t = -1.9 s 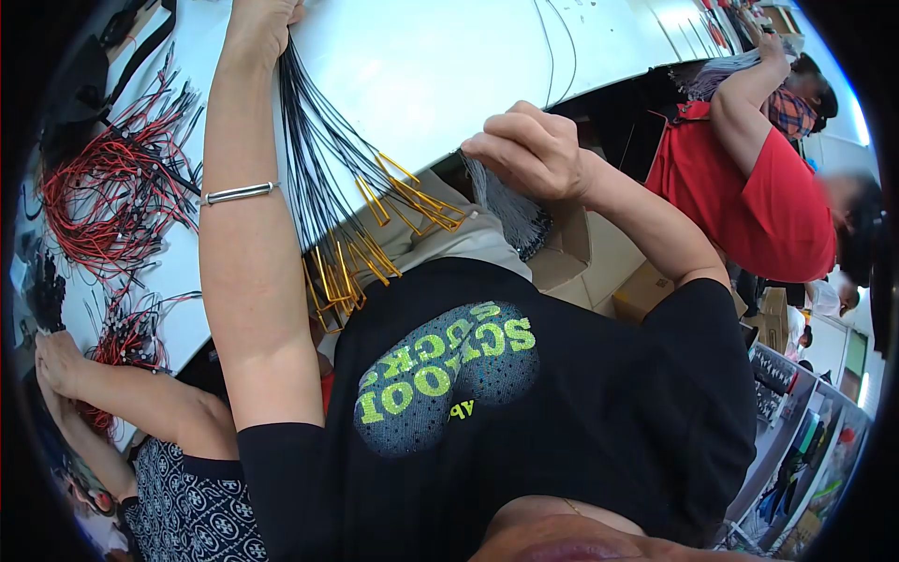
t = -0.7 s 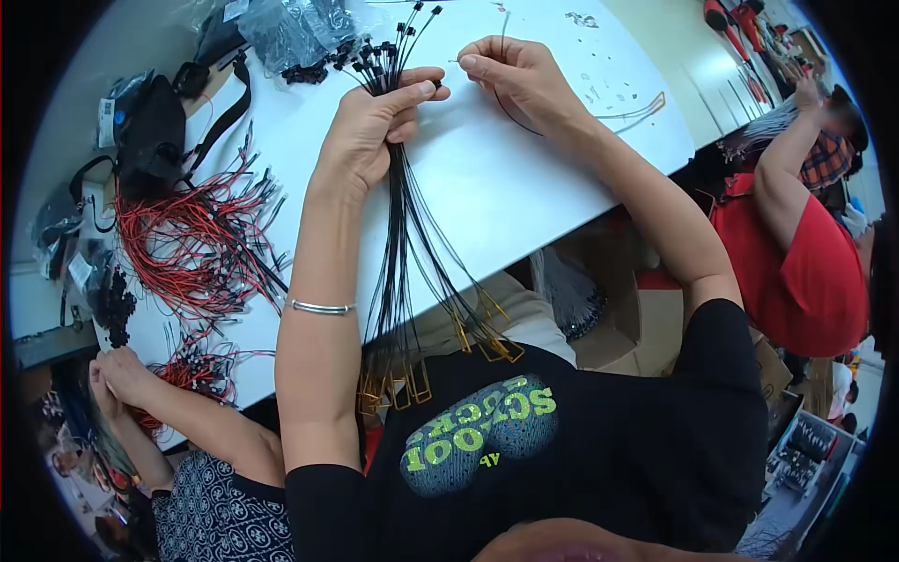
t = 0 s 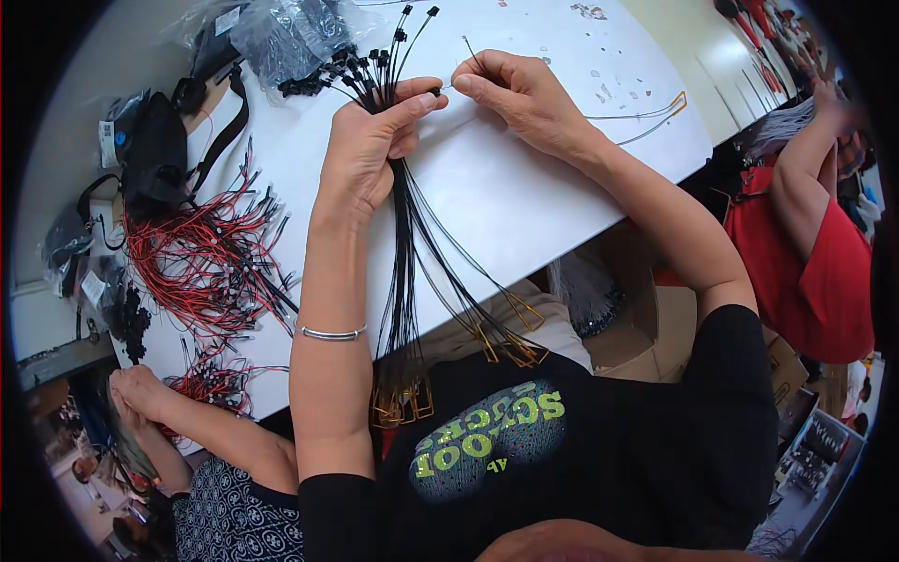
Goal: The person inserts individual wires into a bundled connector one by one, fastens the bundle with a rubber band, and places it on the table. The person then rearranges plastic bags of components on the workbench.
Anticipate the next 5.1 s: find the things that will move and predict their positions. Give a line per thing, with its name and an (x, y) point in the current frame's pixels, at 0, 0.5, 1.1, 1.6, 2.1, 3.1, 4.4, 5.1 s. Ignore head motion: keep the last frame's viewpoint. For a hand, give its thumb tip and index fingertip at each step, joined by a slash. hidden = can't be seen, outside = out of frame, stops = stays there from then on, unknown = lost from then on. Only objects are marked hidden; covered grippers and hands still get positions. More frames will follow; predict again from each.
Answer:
black wire with orange end: (576, 119) (579, 119) (581, 118) (583, 116) (584, 117) (578, 115) (590, 143) (568, 150)
right hand: (458, 85)/(456, 93) (458, 85)/(462, 98) (458, 85)/(465, 100) (461, 88)/(470, 104) (464, 86)/(473, 102) (461, 92)/(467, 102) (472, 91)/(478, 92) (467, 76)/(466, 77)

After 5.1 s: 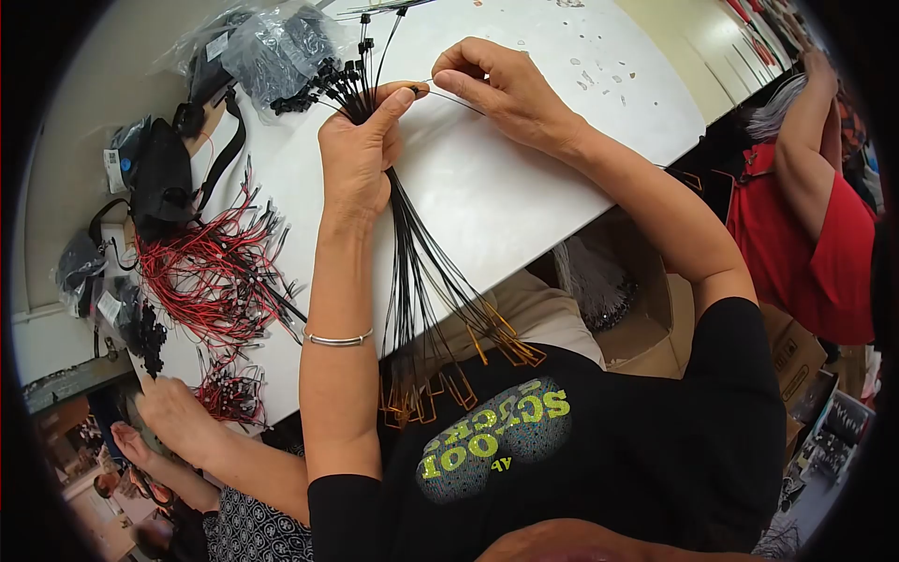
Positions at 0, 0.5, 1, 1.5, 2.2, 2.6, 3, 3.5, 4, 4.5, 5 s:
bundle of black wires with orange ends: (405, 221) (405, 219) (412, 223) (416, 225) (419, 208) (435, 212) (429, 220) (430, 200) (437, 222) (440, 223) (404, 233)
black wire with orange end: (548, 140) (543, 144) (545, 149) (550, 158) (447, 89) hidden hidden hidden hidden hidden hidden
black wire with orange end: hidden hidden hidden hidden hidden hidden hidden hidden outside (442, 134) (508, 114)
small black connector: (414, 90) (413, 91) (421, 89) (437, 93) outside hidden hidden hidden hidden hidden hidden
left hand: (407, 95)/(408, 91) (405, 97)/(407, 91) (415, 95)/(411, 89) (429, 99)/(424, 92) (409, 65)/(443, 66) (443, 49)/(484, 59) (421, 76)/(448, 67) (415, 82)/(438, 73) (420, 88)/(451, 86) (407, 85)/(443, 85) (371, 93)/(387, 97)
right hand: (441, 79)/(441, 80) (434, 88)/(439, 96) (439, 88)/(446, 103) (443, 90)/(447, 105) (441, 4)/(445, 11) outside outside outside (587, 8)/(579, 10) (521, 148)/(517, 155) (397, 3)/(399, 11)

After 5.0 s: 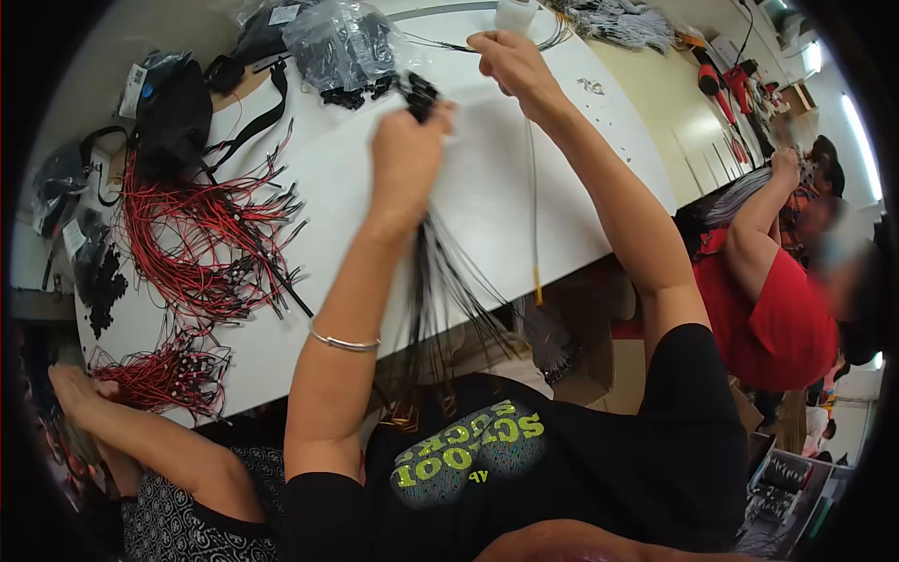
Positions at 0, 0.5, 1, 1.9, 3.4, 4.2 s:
bundle of black wires with orange ends: (427, 246) (368, 237) (370, 231) (413, 230) (423, 233) (421, 232)
left hand: (440, 115)/(447, 124) (372, 91)/(359, 103) (392, 95)/(391, 93) (424, 110)/(419, 106) (426, 108)/(419, 96) (429, 110)/(422, 94)
right hand: (481, 49)/(474, 55) (460, 95)/(455, 100) (454, 97)/(452, 99) (450, 106)/(449, 109) (460, 91)/(454, 99) (454, 113)/(455, 117)

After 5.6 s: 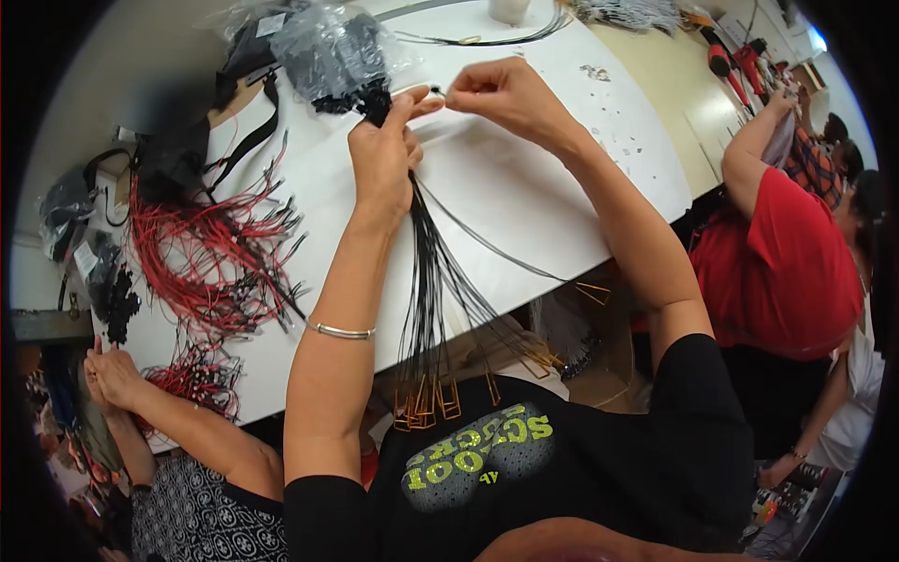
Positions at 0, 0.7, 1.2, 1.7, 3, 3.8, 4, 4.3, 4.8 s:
bundle of black wires with orange ends: (426, 239) (436, 224) (443, 233) (449, 241) (383, 245) (365, 247) (381, 242) (390, 239) (397, 237)
black wire with orange end: hidden hidden (510, 48) (470, 135) (554, 173) (558, 177) stops
small black connector: (435, 90) (397, 46) (426, 50) hidden hidden hidden hidden hidden hidden
left hand: (422, 101)/(428, 93) (434, 105)/(456, 94) (451, 107)/(473, 108) (472, 120)/(495, 137) (399, 100)/(402, 98) (387, 115)/(385, 113) (392, 108)/(392, 107) (398, 100)/(398, 103) (396, 100)/(402, 100)
right hand: (448, 101)/(449, 103) (569, 11)/(562, 3) (600, 66)/(594, 62) (511, 61)/(495, 79) (437, 96)/(434, 97) (429, 107)/(430, 106) (431, 101)/(433, 101) stops

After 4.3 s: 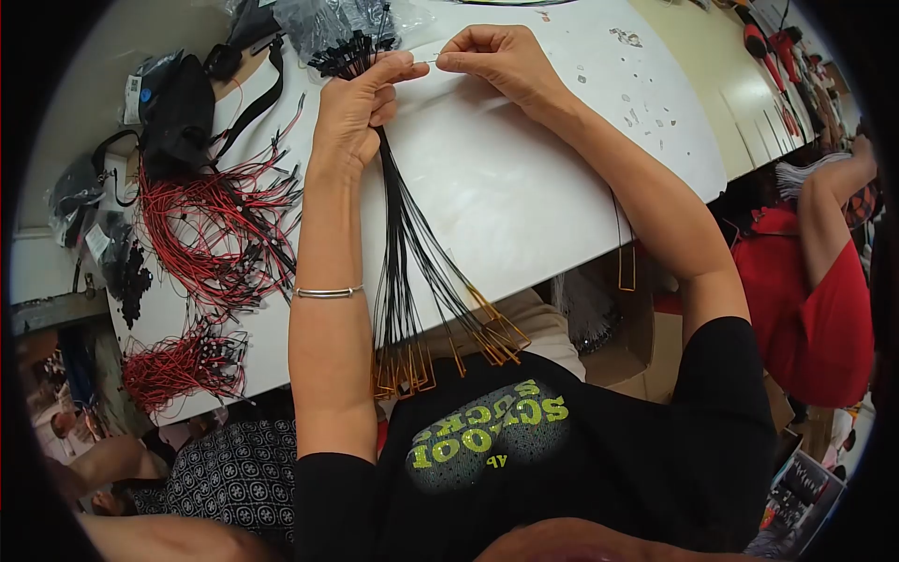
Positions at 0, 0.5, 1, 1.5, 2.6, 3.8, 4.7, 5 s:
bundle of black wires with orange ends: (398, 208) (406, 205) (414, 203) (413, 203) (417, 202) (419, 204) (420, 208) (436, 204)
black wire with orange end: (586, 145) (588, 144) (588, 146) (587, 149) (582, 145) (559, 135) (555, 142) (471, 152)
small black connector: hidden (410, 61) (421, 62) (428, 61) (425, 62) (435, 67) (444, 68) outside
left hand: (404, 59)/(405, 63) (403, 59)/(410, 59) (416, 61)/(421, 61) (423, 65)/(425, 68) (421, 64)/(425, 67) (430, 68)/(434, 68) (429, 69)/(436, 70) (450, 52)/(476, 64)
right hand: (442, 64)/(442, 63) (444, 58)/(446, 60) (439, 66)/(445, 67) (442, 68)/(443, 71) (452, 55)/(446, 55) (456, 69)/(456, 73) (458, 75)/(459, 76) (478, 19)/(470, 13)

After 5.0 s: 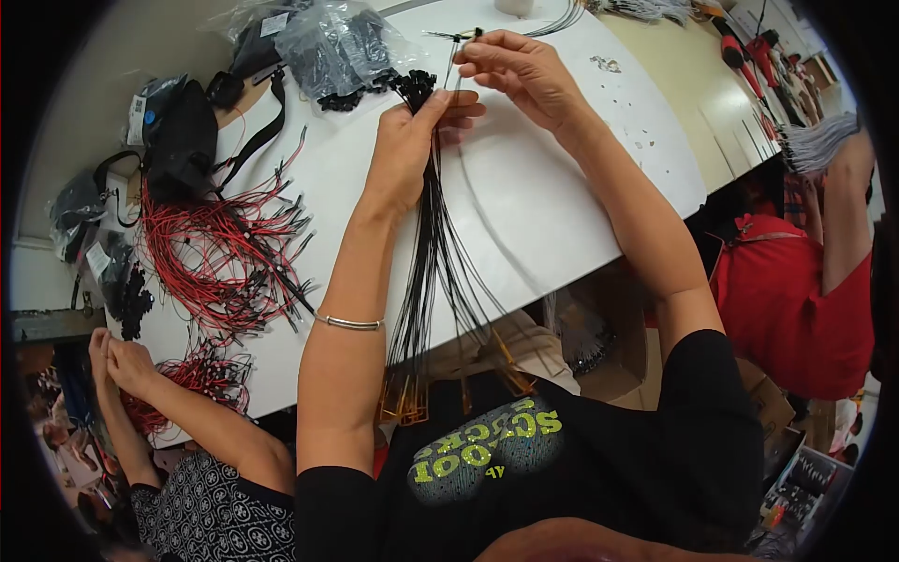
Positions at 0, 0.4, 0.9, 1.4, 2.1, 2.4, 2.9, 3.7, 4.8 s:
bundle of black wires with orange ends: (433, 232) (438, 227) (438, 222) (439, 228) (440, 235) (447, 240) (392, 237) (377, 247) (390, 224)
black wire with orange end: hidden hidden hidden hidden (470, 132) (471, 143) (525, 123) (527, 167) (524, 180)
left hand: (444, 89)/(467, 100) (459, 102)/(480, 106) (459, 107)/(477, 105) unknown
right hand: (469, 58)/(461, 51) (445, 71)/(423, 54) (550, 38)/(559, 18) (604, 35)/(605, 24) (570, 175)/(562, 171) (471, 52)/(469, 72) (443, 52)/(445, 61) (440, 95)/(442, 97) (443, 92)/(443, 99)

